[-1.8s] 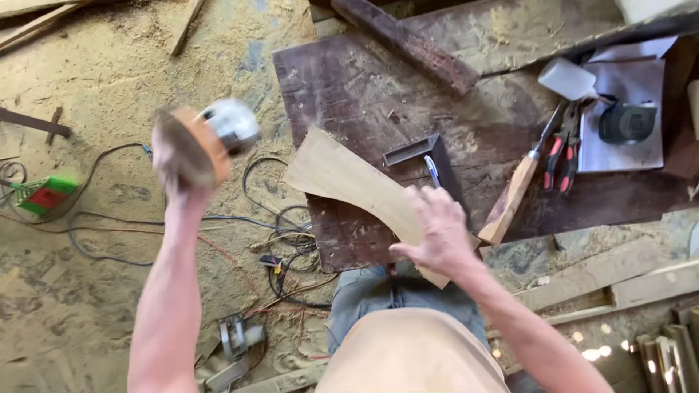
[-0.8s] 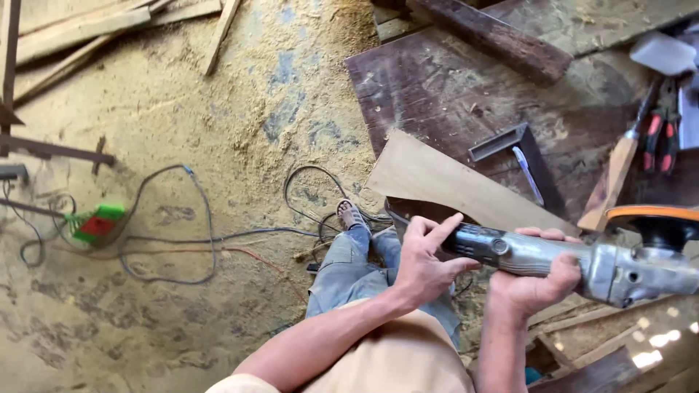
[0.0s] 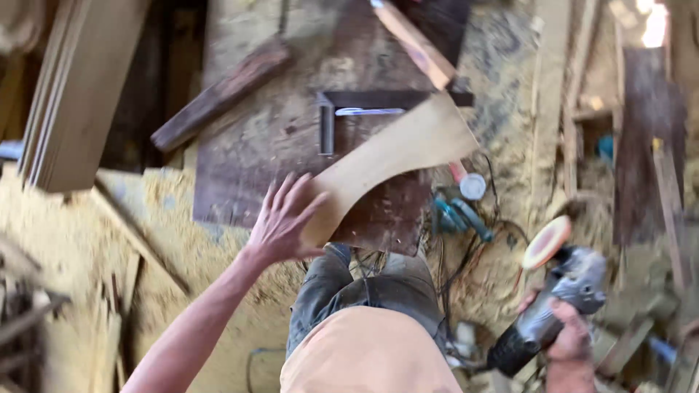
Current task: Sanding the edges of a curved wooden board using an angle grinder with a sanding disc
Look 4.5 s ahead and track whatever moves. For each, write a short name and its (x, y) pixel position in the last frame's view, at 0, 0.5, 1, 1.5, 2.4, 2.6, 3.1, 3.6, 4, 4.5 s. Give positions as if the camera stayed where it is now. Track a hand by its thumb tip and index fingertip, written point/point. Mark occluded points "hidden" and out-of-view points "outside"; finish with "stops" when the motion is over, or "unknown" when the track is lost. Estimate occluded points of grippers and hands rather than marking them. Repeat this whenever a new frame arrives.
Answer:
angle grinder with orange sanding disc: (555, 300) (501, 330) (503, 332) (507, 334) (493, 300) (473, 302) (449, 313) (452, 309) (471, 300) (432, 319)
curved light wooden board: (384, 158) (408, 148) (375, 152) (371, 185) (394, 154) (393, 153) (396, 159) (398, 162) (390, 160) (392, 153)
left hand: (324, 257)/(327, 194) (387, 244)/(368, 196) (383, 249)/(357, 200) (376, 224)/(390, 191) (422, 181)/(418, 149) (428, 183)/(415, 153) (435, 176)/(427, 152) (437, 173)/(426, 152) (425, 182)/(419, 152) (445, 184)/(431, 156)
right hand: (553, 307)/(539, 288) (499, 327)/(492, 307) (507, 328)/(497, 313) (508, 329)/(504, 306) (485, 290)/(472, 289) (468, 293)/(459, 290) (437, 305)/(433, 303) (442, 303)/(436, 300) (463, 296)/(456, 291) (425, 315)/(418, 311)

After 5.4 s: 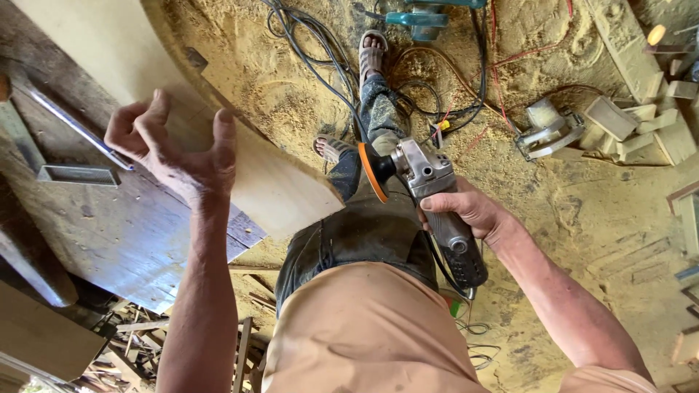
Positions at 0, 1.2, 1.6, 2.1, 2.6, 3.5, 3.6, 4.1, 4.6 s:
angle grinder with orange sanding disc: (439, 204) (457, 198) (471, 202) (472, 204) (487, 202) (462, 189) (459, 180) (459, 165) (419, 96)
curved light wooden board: (175, 109) (134, 104) (136, 151) (148, 158) (157, 156) (220, 108) (233, 99) (207, 104) (180, 72)
left hand: (221, 107)/(168, 98) (165, 134)/(104, 101) (125, 152)/(86, 110) (134, 147)/(86, 111) (146, 144)/(89, 97) (248, 101)/(184, 62) (256, 90)/(193, 51) (256, 115)/(177, 75) (195, 113)/(152, 80)
right hand: (425, 207)/(420, 204) (445, 202)/(436, 195) (463, 208)/(448, 188) (462, 210)/(448, 189) (476, 209)/(461, 187) (452, 194)/(436, 175) (446, 185)/(435, 174) (445, 173)/(436, 158) (403, 103)/(391, 96)

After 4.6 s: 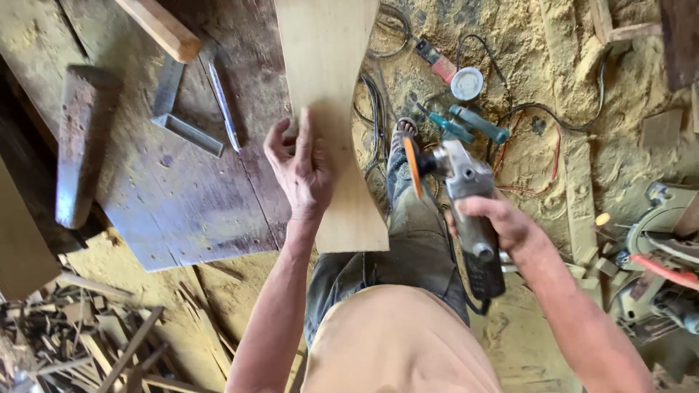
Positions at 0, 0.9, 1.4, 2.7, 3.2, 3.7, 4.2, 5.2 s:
angle grinder with orange sanding disc: (470, 207) (431, 204) (443, 227) (452, 236) (454, 239) (453, 239) (448, 237) (421, 185)
curved light wooden board: (325, 115) (329, 126) (328, 132) (330, 137) (327, 138) (328, 141) (329, 136) (329, 135)
right hand: (458, 207)/(447, 196) (417, 207)/(414, 205) (431, 233)/(427, 229) (440, 243)/(432, 236) (443, 247)/(437, 238) (440, 247)/(435, 237) (438, 246)/(432, 243) (411, 191)/(409, 179)

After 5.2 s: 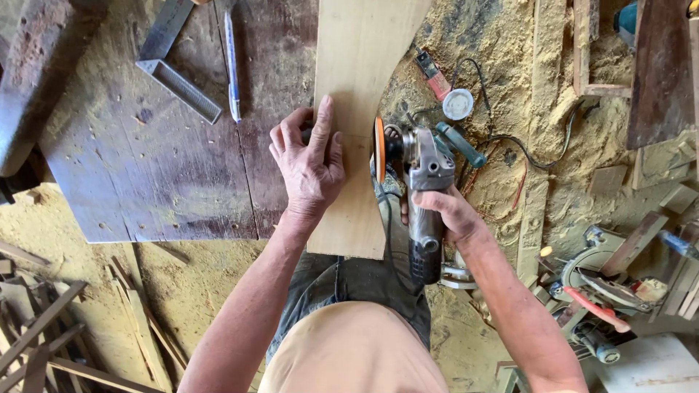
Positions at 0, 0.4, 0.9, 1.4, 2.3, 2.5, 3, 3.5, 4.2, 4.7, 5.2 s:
angle grinder with orange sanding disc: (427, 196) (430, 210) (434, 231) (431, 205) (433, 216) (436, 230) (445, 246) (436, 219) (444, 248) (443, 273) (437, 248)
right hand: (417, 201)/(414, 187) (418, 217)/(413, 210) (420, 239)/(415, 224) (418, 210)/(411, 196) (420, 222)/(412, 196) (426, 238)/(416, 223) (433, 255)/(424, 250) (425, 227)/(415, 210) (434, 258)/(424, 251) (436, 282)/(425, 268) (426, 255)/(416, 246)

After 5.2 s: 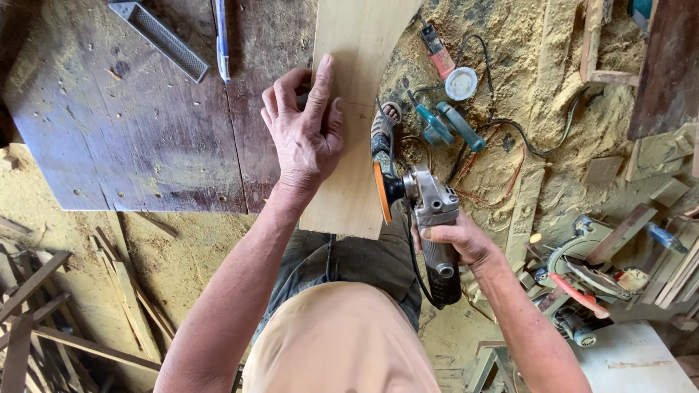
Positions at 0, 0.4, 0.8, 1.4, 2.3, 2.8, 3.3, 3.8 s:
angle grinder with orange sanding disc: (436, 229) (434, 220) (432, 180) (436, 149) (437, 243) (434, 259) (438, 206) (530, 170)
curved light wooden board: (345, 104) (345, 101) (347, 99) (347, 96) (349, 105) (350, 106) (352, 90) (346, 83)
left hand: (337, 101)/(325, 60) (336, 101)/(327, 61) (338, 104)/(330, 64) (337, 103)/(329, 63) (337, 100)/(327, 61) (338, 98)/(328, 59) (343, 100)/(331, 57) (354, 139)/(309, 58)
right hand: (424, 236)/(414, 227) (423, 227)/(412, 215) (415, 182)/(410, 160) (421, 159)/(420, 138) (427, 251)/(417, 237) (425, 266)/(416, 257) (425, 210)/(418, 203) (514, 172)/(504, 153)

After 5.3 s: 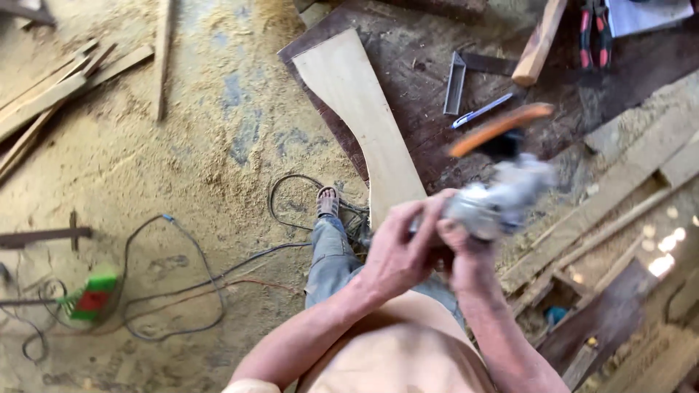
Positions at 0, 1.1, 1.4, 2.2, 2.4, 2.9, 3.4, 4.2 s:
angle grinder with orange sanding disc: (486, 202) (289, 270) (299, 249) (315, 251) (315, 252) (311, 247) (305, 230) (307, 230)
curved light wooden board: (377, 131) (346, 128) stops
left hand: (450, 244)/(450, 199) (303, 278)/(263, 242) (309, 250)/(280, 215) (324, 255)/(297, 219) (325, 257)/(297, 221) (319, 249)/(292, 214) (312, 229)/(285, 200) (315, 230)/(291, 198)
right hand: (417, 216)/(454, 191) (334, 153)/(343, 99) (331, 129)/(331, 97) stops

